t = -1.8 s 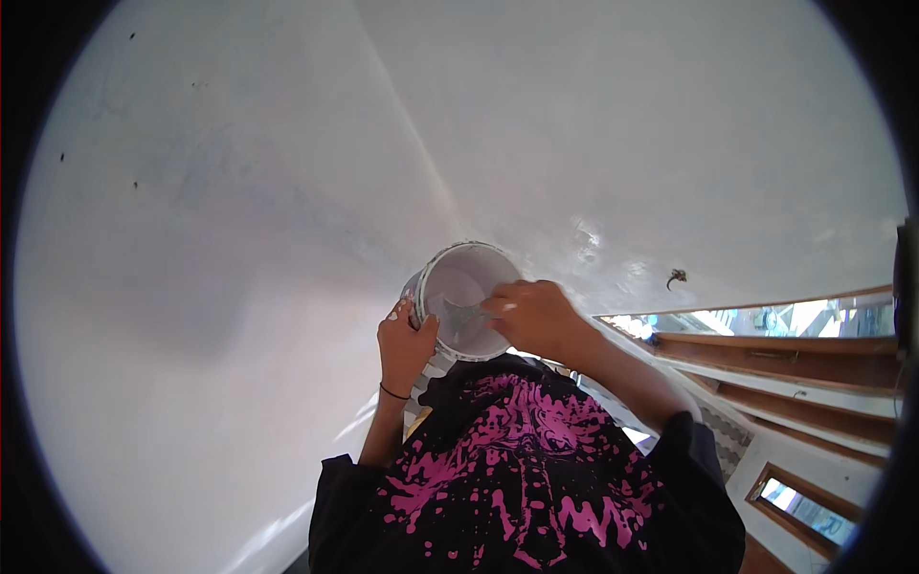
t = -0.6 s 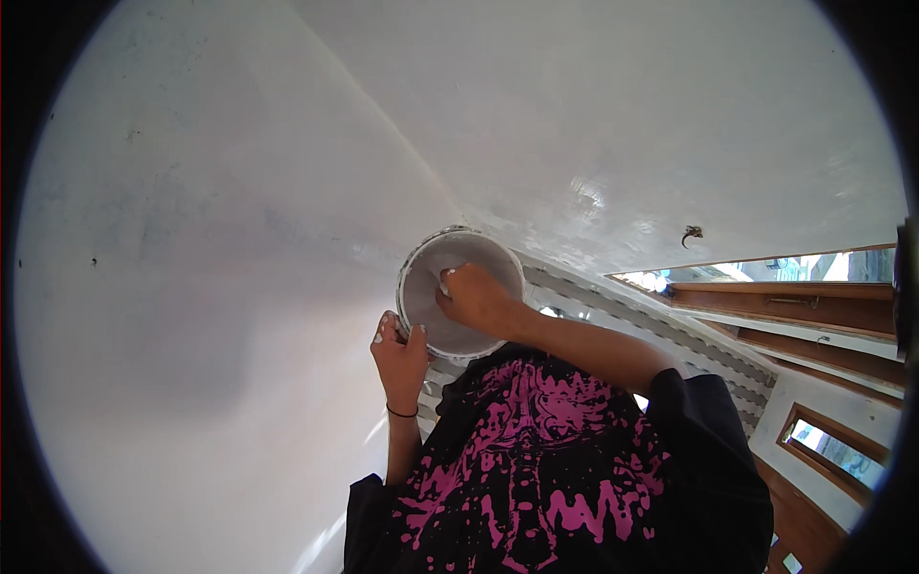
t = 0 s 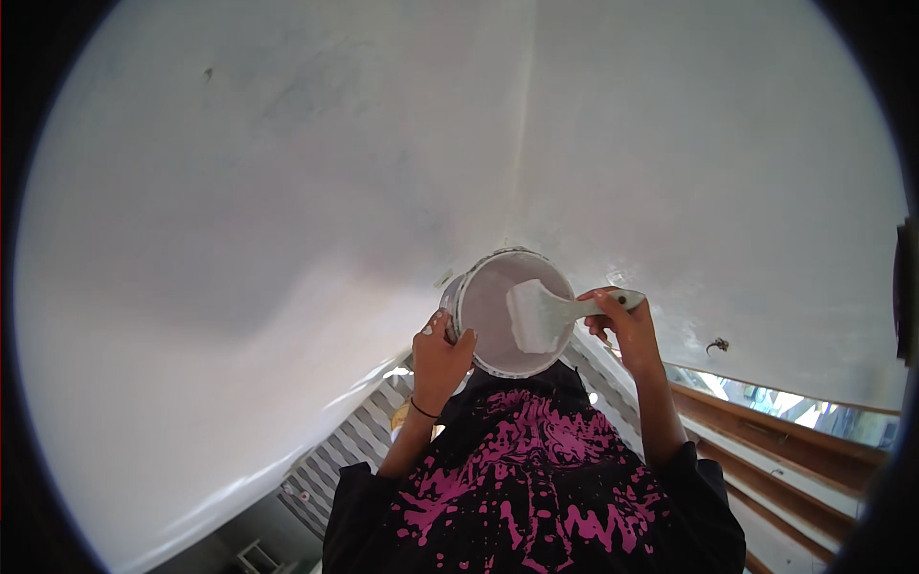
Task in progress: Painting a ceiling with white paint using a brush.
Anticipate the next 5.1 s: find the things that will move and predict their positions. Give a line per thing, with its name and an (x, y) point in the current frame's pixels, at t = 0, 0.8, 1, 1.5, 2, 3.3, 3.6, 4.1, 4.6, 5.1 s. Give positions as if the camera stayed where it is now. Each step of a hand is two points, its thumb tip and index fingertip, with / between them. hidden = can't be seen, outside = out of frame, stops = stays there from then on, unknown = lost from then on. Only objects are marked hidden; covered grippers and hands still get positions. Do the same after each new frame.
white paint bucket: (511, 313) (507, 306) (505, 303) (500, 297) (494, 293) (488, 294) (488, 296) (483, 289) stops
wide white paintbrush: (560, 311) (528, 303) (530, 293) (550, 273) (551, 220) (528, 55) (537, 46) (545, 100) outside (513, 44)
left hand: (470, 333)/(458, 325) (469, 326)/(460, 323) (468, 324)/(460, 325) (463, 320)/(453, 333) (459, 319)/(454, 327) (456, 318)/(450, 330) (455, 317)/(449, 330) (450, 313)/(442, 327) stops
right hand: (595, 298)/(581, 302) (546, 296)/(540, 294) (555, 277)/(546, 280) (580, 252)/(568, 260) (600, 196)/(582, 200) (546, 112)/(543, 85) (548, 93)/(546, 54) (569, 122)/(557, 100) outside (534, 83)/(527, 53)

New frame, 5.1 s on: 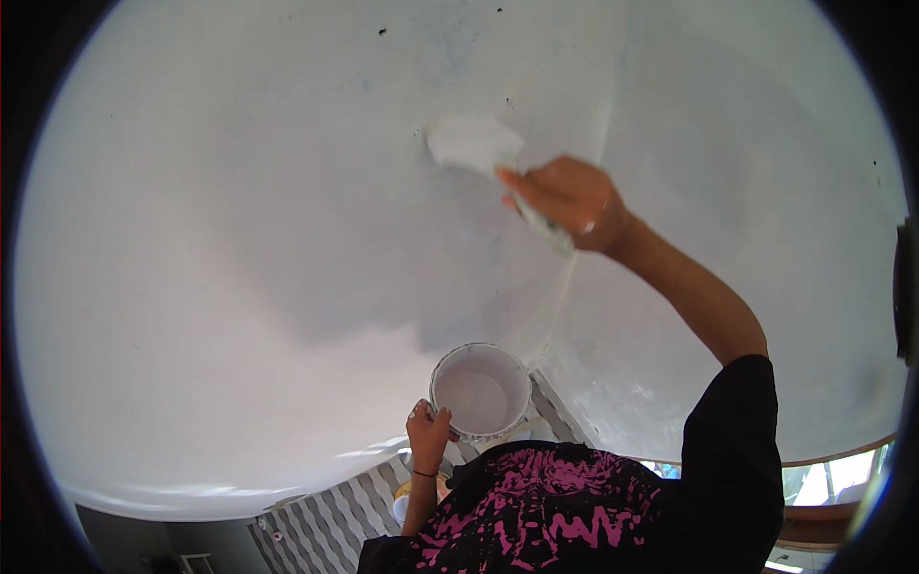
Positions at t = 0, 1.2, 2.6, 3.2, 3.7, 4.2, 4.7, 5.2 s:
wide white paintbrush: (497, 166) hidden hidden (512, 131) (507, 256) (523, 218) (541, 252) (529, 319)

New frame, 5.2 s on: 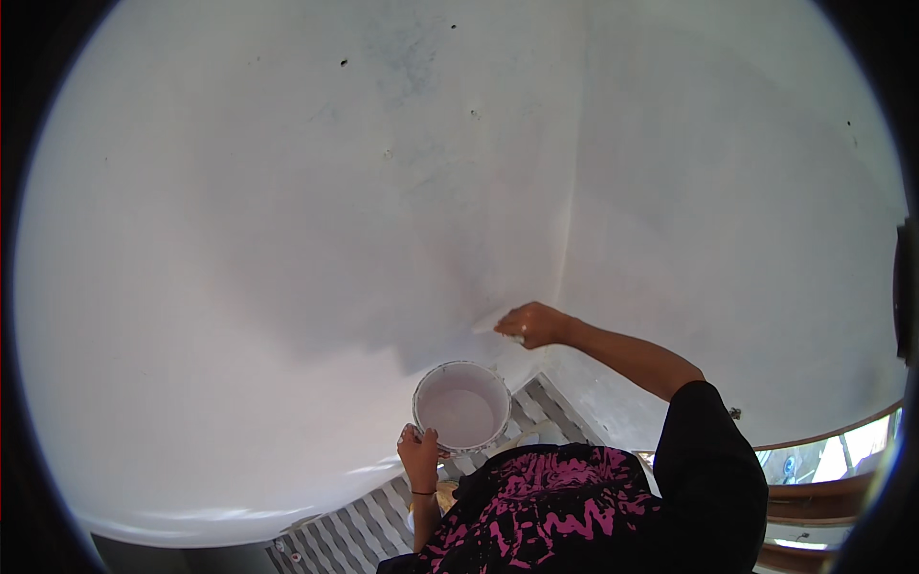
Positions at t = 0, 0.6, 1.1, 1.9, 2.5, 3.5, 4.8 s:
wide white paintbrush: (497, 327) (510, 219) (458, 394) (489, 400) (530, 333) (531, 35) (535, 138)
right hand: (516, 333)/(498, 326) (528, 238)/(516, 222) (458, 403)/(461, 393) (499, 394)/(496, 387) (572, 322)/(561, 313) (570, 75)/(554, 60) (559, 173)/(548, 161)

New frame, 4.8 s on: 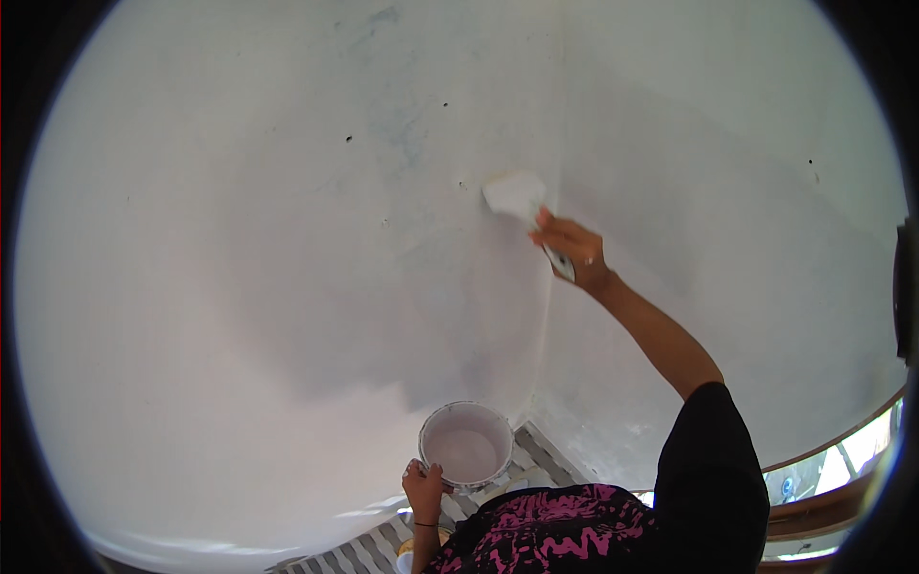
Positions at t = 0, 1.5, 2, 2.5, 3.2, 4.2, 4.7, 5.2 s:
white paint bucket: (465, 443) (449, 446) (451, 441) (447, 444) (448, 441) (446, 437) (448, 443) (454, 435)
wide white paintbrush: (527, 212) (359, 41) (399, 278) (394, 123) (434, 161) (438, 124) (441, 102) (478, 418)
right hand: (546, 242)/(537, 233) (358, 45)/(347, 35) (414, 306)/(416, 302) (396, 131)/(389, 118) (456, 201)/(447, 196) unknown

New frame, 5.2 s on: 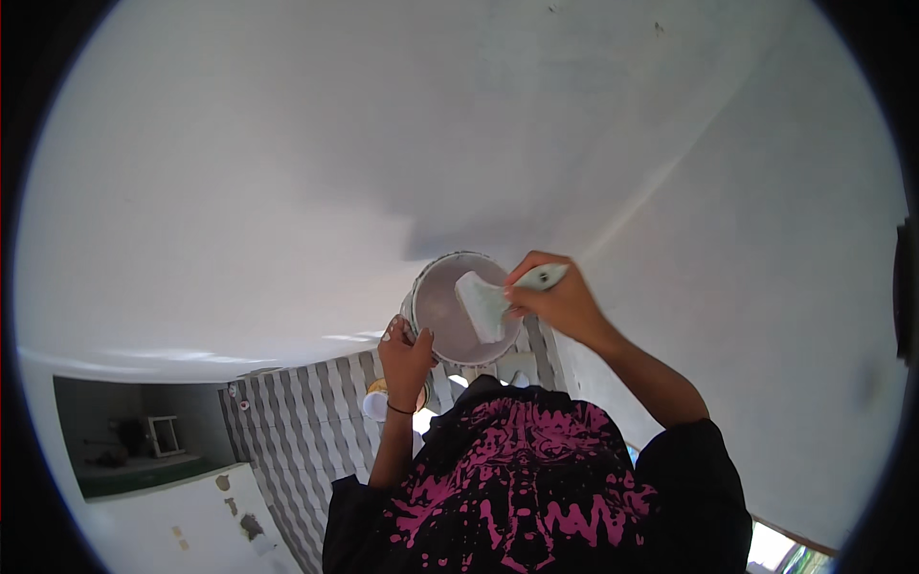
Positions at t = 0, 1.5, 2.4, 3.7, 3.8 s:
wide white paintbrush: (501, 298) (518, 321) (520, 325) (544, 49) (551, 36)
right hand: (510, 289)/(510, 286) (539, 317)/(534, 312) (554, 321)/(550, 317) (590, 70)/(577, 46) (598, 54)/(586, 30)

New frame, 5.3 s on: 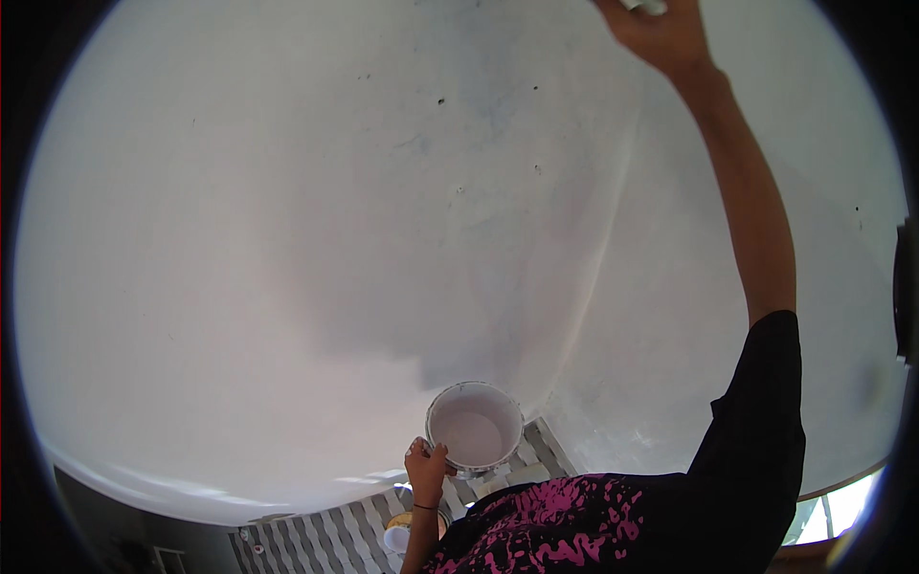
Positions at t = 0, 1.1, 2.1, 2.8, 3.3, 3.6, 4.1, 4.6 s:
wide white paintbrush: (642, 6) (515, 35) outside outside (469, 43) (473, 71) (479, 116) (509, 393)
right hand: outside (527, 30)/(519, 19) outside outside unknown

